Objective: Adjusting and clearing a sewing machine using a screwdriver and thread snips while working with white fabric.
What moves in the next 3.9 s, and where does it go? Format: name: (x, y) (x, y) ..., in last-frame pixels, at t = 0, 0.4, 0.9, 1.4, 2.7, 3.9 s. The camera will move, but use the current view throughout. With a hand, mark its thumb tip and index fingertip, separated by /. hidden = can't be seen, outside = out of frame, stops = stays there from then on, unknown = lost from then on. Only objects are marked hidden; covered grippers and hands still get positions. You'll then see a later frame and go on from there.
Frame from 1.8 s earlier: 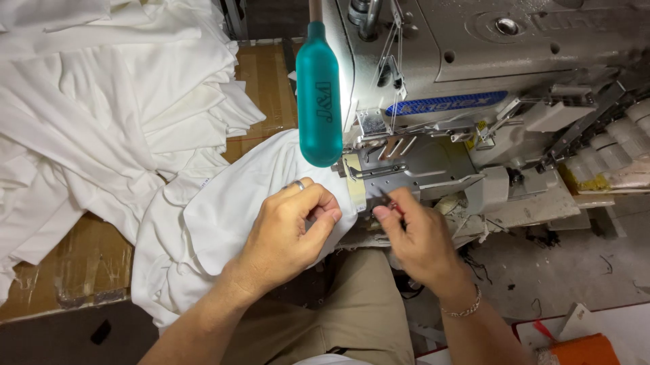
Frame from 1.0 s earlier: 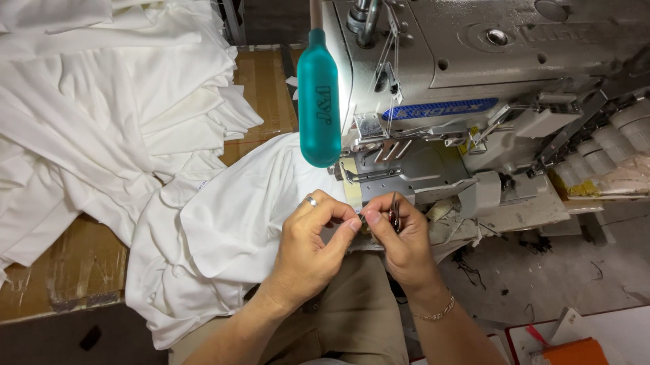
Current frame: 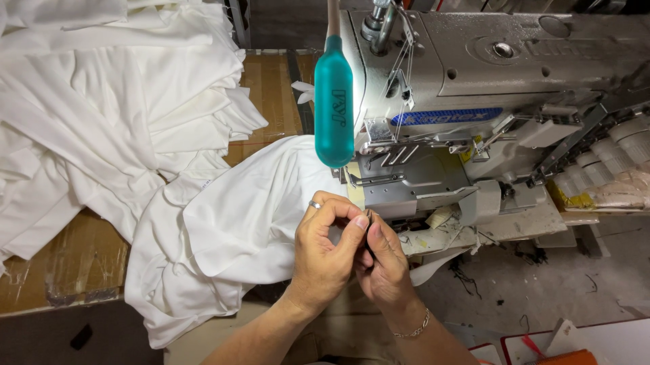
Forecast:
red and black thread snips: (370, 235) (373, 224) (367, 234) (386, 219) hidden hidden
left hand: (364, 222)/(363, 225) (359, 223)/(359, 224) (358, 222)/(358, 223) (359, 222)/(357, 223) (354, 158)/(351, 166) (354, 165)/(354, 166)
right hand: (373, 225)/(352, 229) (381, 217)/(368, 239) (373, 226)/(359, 240) (392, 214)/(374, 224) (370, 158)/(379, 171) (366, 166)/(375, 180)

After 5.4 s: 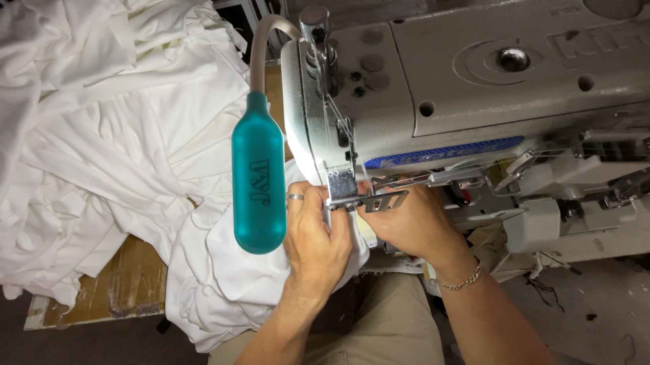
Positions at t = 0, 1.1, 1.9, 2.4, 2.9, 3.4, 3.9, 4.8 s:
metal tweezers: hidden hidden hidden (443, 297) (280, 271) (273, 267) (286, 237) (316, 211)
left hand: (336, 204)/(334, 209) (340, 208)/(337, 214) (333, 267)/(332, 265) (392, 364)/(378, 280) (273, 288)/(281, 264) (272, 278)/(274, 259) (285, 251)/(288, 227) (314, 229)/(314, 216)
right hand: (365, 204)/(366, 206) (377, 204)/(390, 203) outside (431, 311)/(418, 308) (335, 216)/(327, 197) (331, 207)/(329, 204) (339, 198)/(347, 182) (340, 199)/(338, 196)

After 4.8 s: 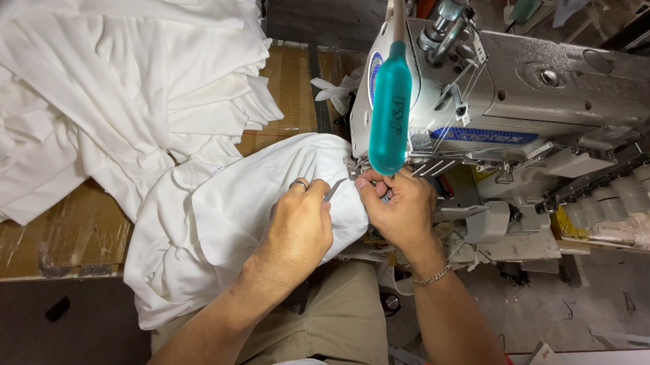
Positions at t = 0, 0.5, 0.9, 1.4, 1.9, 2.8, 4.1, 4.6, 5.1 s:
left hand: (325, 207)/(326, 196) (326, 207)/(328, 197) (330, 207)/(331, 198) (331, 206)/(332, 195) (328, 202)/(335, 188) (339, 193)/(347, 185) (335, 190)/(344, 184) stops
right hand: (360, 183)/(361, 179) (362, 183)/(364, 183) (363, 183)/(364, 184) (364, 183)/(364, 184) (366, 188)/(367, 188) (375, 174)/(382, 186) stops

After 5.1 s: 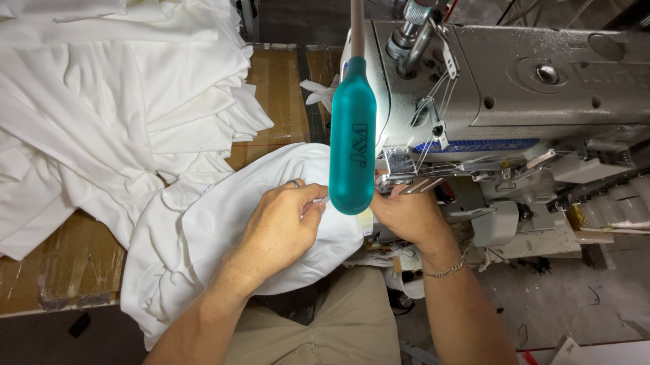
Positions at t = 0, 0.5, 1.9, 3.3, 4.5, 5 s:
metal tweezers: (316, 202) (315, 201) (318, 196) (304, 185) (312, 181) (281, 202)
left hand: (317, 207)/(331, 202) (317, 206)/(330, 201) (316, 204)/(324, 196) (321, 202)/(315, 186) (323, 192)/(322, 191) (297, 215)/(292, 218)
right hand: (364, 185)/(375, 197) (364, 185)/(382, 206) (362, 184)/(370, 200) (351, 196)/(362, 196) (356, 196)/(357, 186) (423, 180)/(436, 173)

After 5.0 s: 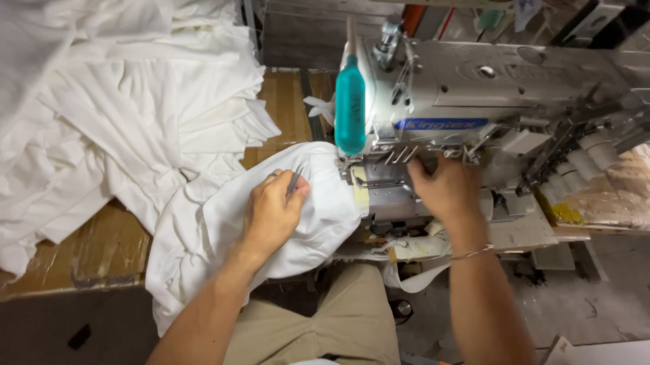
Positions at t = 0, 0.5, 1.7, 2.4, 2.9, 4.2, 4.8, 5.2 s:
red and black thread snips: (431, 169) (432, 161) (345, 195) (336, 197) (432, 166) (451, 170) (451, 170) (437, 159)
metal tweezers: (295, 179) (296, 179) (291, 183) (295, 185) (252, 204) (595, 233) (595, 220) hidden
left hand: (307, 190)/(303, 193) (309, 194)/(306, 197) (304, 197)/(300, 199) (308, 198)/(304, 201) (257, 211)/(266, 203) (397, 298)/(406, 272) (295, 287)/(301, 267) (311, 285)/(320, 267)
right hand: (409, 166)/(420, 162) (415, 170)/(422, 163) (327, 198)/(354, 197) (325, 202)/(346, 203) (426, 169)/(431, 159) (585, 228)/(568, 227) (556, 215)/(554, 214) (442, 169)/(445, 159)

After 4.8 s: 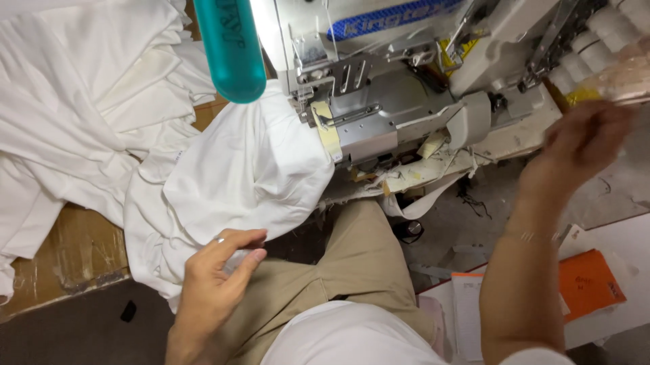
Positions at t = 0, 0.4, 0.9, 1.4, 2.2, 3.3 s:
red and black thread snips: (429, 78) (414, 65) (403, 63) (587, 155) hidden hidden
left hand: (263, 254)/(267, 231) (278, 250)/(284, 228) (263, 252)/(268, 232) (265, 251)/(268, 232) (270, 253)/(275, 231) (179, 221)/(183, 211)
right hand: (572, 106)/(571, 104) (421, 76)/(425, 62) (414, 70)/(420, 68) (609, 146)/(609, 139) (583, 87)/(590, 69) (504, 163)/(499, 156)

